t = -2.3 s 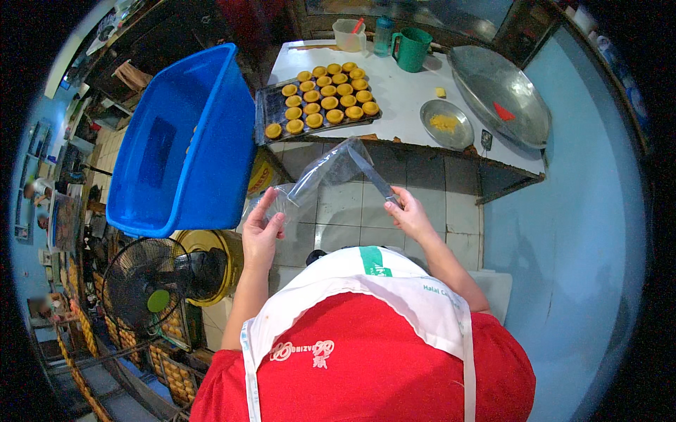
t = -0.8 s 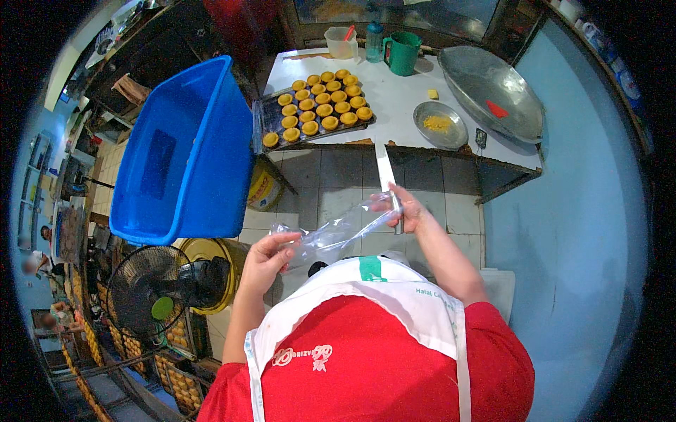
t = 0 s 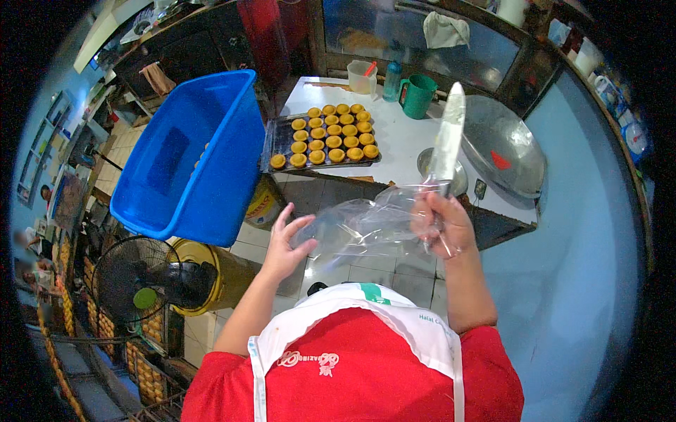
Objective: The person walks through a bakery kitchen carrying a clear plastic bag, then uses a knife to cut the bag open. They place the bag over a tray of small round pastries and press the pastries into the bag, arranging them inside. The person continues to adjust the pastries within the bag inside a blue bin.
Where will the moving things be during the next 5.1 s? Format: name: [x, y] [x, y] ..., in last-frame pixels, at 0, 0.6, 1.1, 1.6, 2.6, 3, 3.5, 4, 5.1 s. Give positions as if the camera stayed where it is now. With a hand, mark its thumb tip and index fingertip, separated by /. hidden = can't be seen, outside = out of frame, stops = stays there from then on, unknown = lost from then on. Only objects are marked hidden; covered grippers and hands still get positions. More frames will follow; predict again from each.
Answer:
clear plastic bag: [364, 227] [340, 103] [321, 88] [315, 141] [318, 161] [325, 163] [322, 159] [323, 161] [315, 155]
steel kitchen knife: [444, 164] [406, 49] [411, 53] [385, 150] [392, 172] [393, 196] [387, 189] [383, 180] [373, 170]
left hand: [317, 248]/[309, 212] [282, 68]/[281, 66] [258, 80]/[257, 74] [296, 196]/[300, 175] [355, 184]/[349, 183] [369, 199]/[365, 192] [310, 207]/[301, 211] [314, 211]/[311, 211] [311, 210]/[309, 211]
right hand: [431, 194]/[420, 193] [393, 51]/[392, 52] [392, 71]/[393, 69] [373, 161]/[375, 164] [398, 188]/[402, 195] [399, 209]/[408, 213] [393, 205]/[398, 203] [389, 198]/[394, 193] [381, 183]/[386, 180]

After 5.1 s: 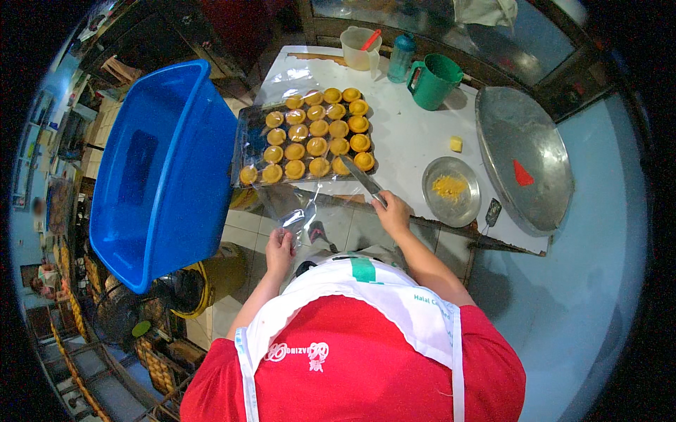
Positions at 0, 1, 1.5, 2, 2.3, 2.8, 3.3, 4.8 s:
clear plastic bag: [294, 164] [300, 170] [302, 173] [305, 172] [309, 179] [301, 177] [297, 169] [289, 177]
steel kitchen knife: [365, 181] [366, 177] [364, 196] [378, 194] [370, 198] [364, 179] [381, 171] [370, 147]
left hand: [289, 233]/[288, 232] [289, 233]/[288, 235] [291, 235]/[289, 238] [278, 232]/[281, 230] [291, 252]/[291, 246] [281, 241]/[284, 241] [279, 237]/[283, 242] [275, 264]/[274, 255]
right hand: [374, 202]/[381, 195] [375, 199]/[381, 192] [375, 210]/[381, 203] [386, 217]/[391, 207] [379, 222]/[383, 210] [374, 203]/[379, 192] [386, 192]/[393, 185] [382, 169]/[389, 161]

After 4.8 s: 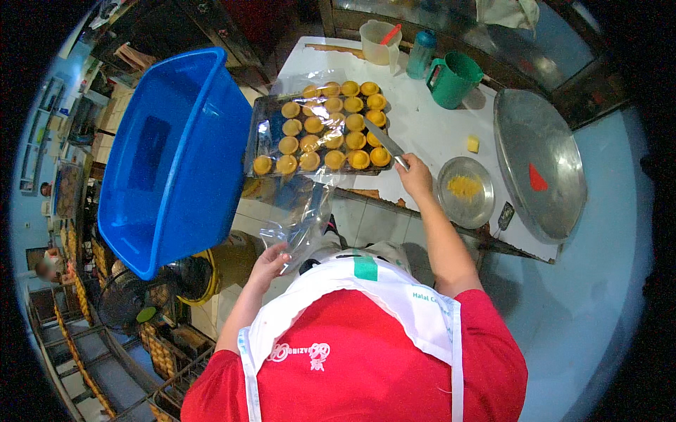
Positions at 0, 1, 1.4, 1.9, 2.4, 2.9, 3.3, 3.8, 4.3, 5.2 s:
clear plastic bag: [304, 169] [305, 167] [314, 145] [322, 149] [319, 136] [322, 137] [321, 136] [322, 134] [324, 135] [319, 132]
steel kitchen knife: [387, 142] [377, 152] [378, 162] [390, 167] [370, 159] [392, 166] [388, 144] [381, 132] [385, 128] [380, 124]
left hand: [286, 256]/[284, 246] [260, 226]/[252, 221] [341, 187]/[336, 165] [324, 161]/[328, 160] [356, 186]/[361, 179] [285, 162]/[272, 142] [280, 151]/[272, 135] [291, 158]/[282, 142] [288, 167]/[287, 147] [268, 155]/[273, 152]
right hand: [398, 166]/[405, 158] [362, 171]/[367, 166] [355, 183]/[366, 176] [381, 188]/[389, 185] [381, 183]/[388, 177] [394, 190]/[403, 184] [389, 170]/[398, 165] [383, 156]/[392, 149] [394, 151]/[400, 144] [364, 143]/[375, 140]

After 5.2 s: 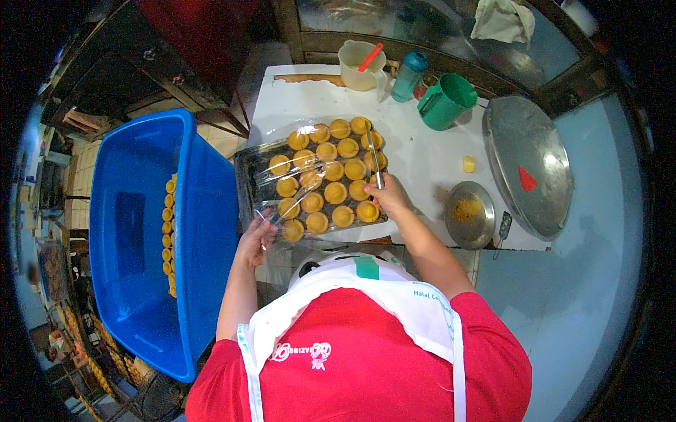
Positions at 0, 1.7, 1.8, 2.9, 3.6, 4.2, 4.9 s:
clear plastic bag: [315, 185] [331, 186] [331, 184] [329, 187] [316, 191] [296, 202] [297, 157]
steel kitchen knife: [376, 164] [381, 179] [382, 177] [373, 165] [388, 145] [406, 143] [440, 126]
left hand: [267, 222]/[269, 213] [284, 175]/[265, 168] [285, 177]/[273, 172] [300, 223]/[294, 210] [287, 240]/[286, 221] [273, 260]/[278, 223] [210, 169]/[232, 101]
right hand: [364, 188]/[374, 181] [389, 203]/[396, 193] [388, 201]/[396, 191] [386, 187]/[394, 180] [403, 167]/[410, 160] [412, 151]/[402, 150] [419, 150]/[416, 148]

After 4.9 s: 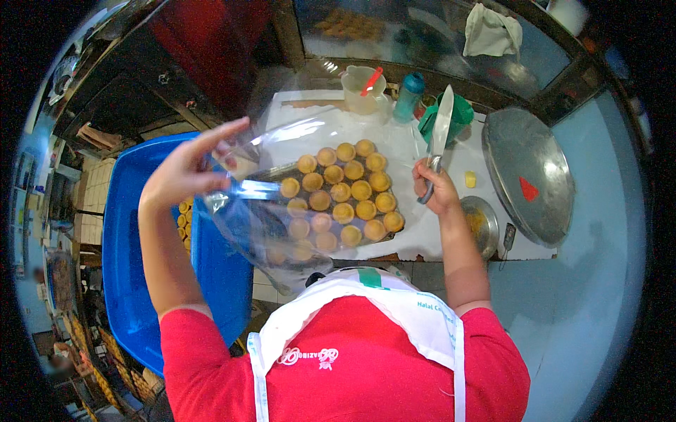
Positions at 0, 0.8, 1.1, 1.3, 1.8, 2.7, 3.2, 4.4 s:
clear plastic bag: [306, 179] [330, 201] [322, 207] [320, 213] [318, 215] [325, 220] [322, 219] [325, 214]
steel kitchen knife: [437, 145] [421, 203] [417, 204] [412, 202] [412, 203] [401, 251] [396, 236] [397, 224]
left hand: [227, 189]/[246, 127] [314, 227]/[323, 206] [309, 255]/[306, 233] [352, 240]/[345, 222] [361, 228]/[359, 220] [372, 228]/[366, 228] [383, 252]/[383, 244] [346, 243]/[346, 245]
right hand: [419, 168]/[417, 167] [401, 213]/[405, 211] [398, 216]/[403, 212] [390, 211]/[396, 209] [390, 207]/[398, 210] [410, 276]/[417, 268] [395, 265]/[399, 257] [402, 245]/[409, 242]

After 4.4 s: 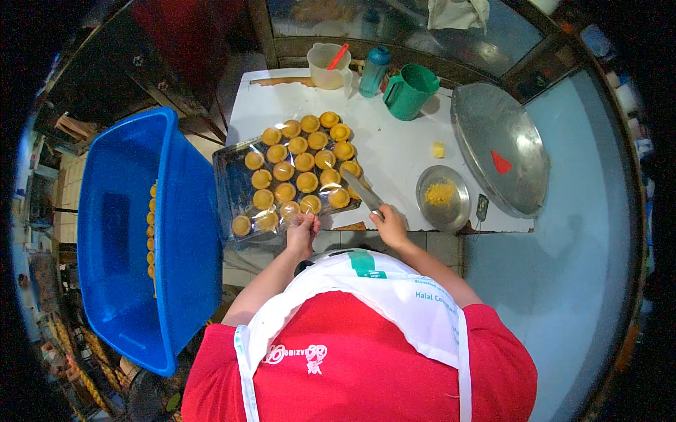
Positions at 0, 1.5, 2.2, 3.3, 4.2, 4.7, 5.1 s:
clear plastic bag: [290, 185] [278, 208] [283, 203] [288, 212] stops
steel kitchen knife: [363, 193] [339, 182] [347, 184] [369, 159] [351, 159] [349, 150] [359, 188]
left hand: [312, 213]/[312, 216] [292, 228]/[304, 224] [344, 197]/[344, 198] [329, 205]/[329, 208] [334, 202]/[322, 189] [297, 193]/[300, 186] [319, 190]/[318, 182]
right hand: [369, 214]/[377, 212] [358, 203]/[354, 187] [364, 202]/[368, 177] [365, 171]/[365, 176] [342, 183]/[347, 186] [359, 177]/[367, 178] [384, 201]/[390, 195]

